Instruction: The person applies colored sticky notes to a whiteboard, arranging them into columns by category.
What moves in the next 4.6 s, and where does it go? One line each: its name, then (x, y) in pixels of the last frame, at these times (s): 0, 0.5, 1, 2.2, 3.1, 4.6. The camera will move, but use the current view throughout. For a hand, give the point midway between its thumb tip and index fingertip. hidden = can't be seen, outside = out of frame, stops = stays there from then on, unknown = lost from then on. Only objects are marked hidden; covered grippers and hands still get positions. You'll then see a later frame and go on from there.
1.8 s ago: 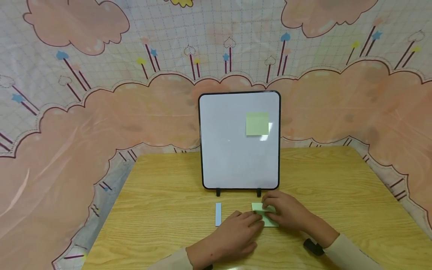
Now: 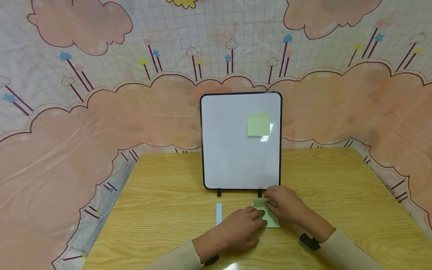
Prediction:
green square sticky note: (262, 202) (262, 199) (263, 197) (260, 185) (259, 175) (257, 164)
right hand: (261, 203) (260, 200) (261, 197) (261, 188) (260, 178) (258, 166)

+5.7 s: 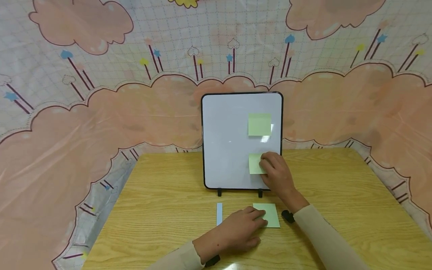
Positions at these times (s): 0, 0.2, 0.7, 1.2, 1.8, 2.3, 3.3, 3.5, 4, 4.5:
left hand: (259, 231) (260, 231) (260, 233) (262, 205) (262, 183) (261, 175) unknown
right hand: (257, 166) (255, 166) (257, 170) (260, 172) (263, 172) (265, 172) (264, 171) (264, 172) (264, 173) (263, 177)

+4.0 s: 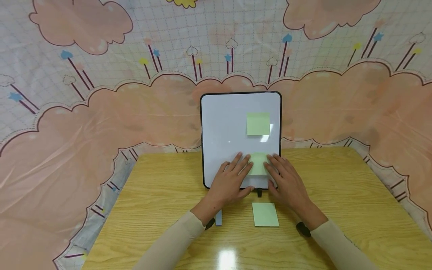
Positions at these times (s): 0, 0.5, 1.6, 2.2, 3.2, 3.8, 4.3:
left hand: (248, 175) (246, 180) (227, 194) (220, 209) (213, 213) stops
right hand: (263, 172) (261, 175) (246, 186) (231, 197) (216, 213) (212, 220) (212, 220)

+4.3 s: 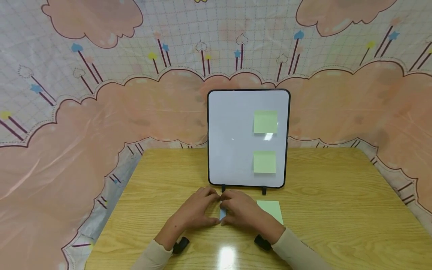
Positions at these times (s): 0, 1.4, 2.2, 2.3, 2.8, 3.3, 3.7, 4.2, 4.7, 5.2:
narrow blue sticky note: (223, 213) (222, 206) (222, 206) (222, 205) (223, 203) (223, 199) (223, 195) (224, 187) (226, 171) (227, 154)
left hand: (216, 210) (216, 221) stops
right hand: (216, 216) (218, 202) (217, 202) (218, 204) (220, 202) (219, 197) (220, 194) (222, 187) (225, 174) (227, 156)

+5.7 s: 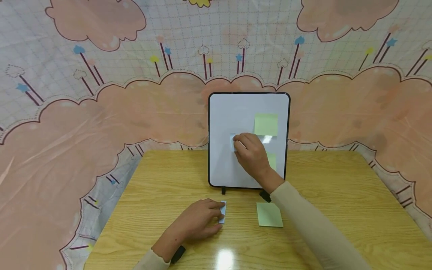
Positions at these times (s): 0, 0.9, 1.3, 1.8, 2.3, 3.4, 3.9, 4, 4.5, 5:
narrow blue sticky note: (232, 143) (232, 131) (232, 127) (232, 123) stops
right hand: (231, 145) (231, 132) (231, 128) (231, 123) (231, 122) (231, 125) (228, 131) stops

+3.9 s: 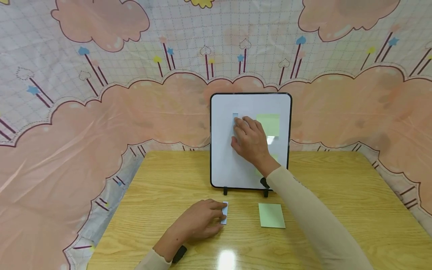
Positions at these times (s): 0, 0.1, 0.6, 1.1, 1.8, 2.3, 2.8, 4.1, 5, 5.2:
left hand: (220, 222) (220, 222) (222, 193) (225, 159) (231, 130) (237, 126) (234, 124) (225, 137) (217, 156) (216, 160)
right hand: (230, 132) (230, 132) (231, 131) (232, 132) (232, 134) (233, 134) (234, 135) (233, 140) (234, 154) (234, 158)

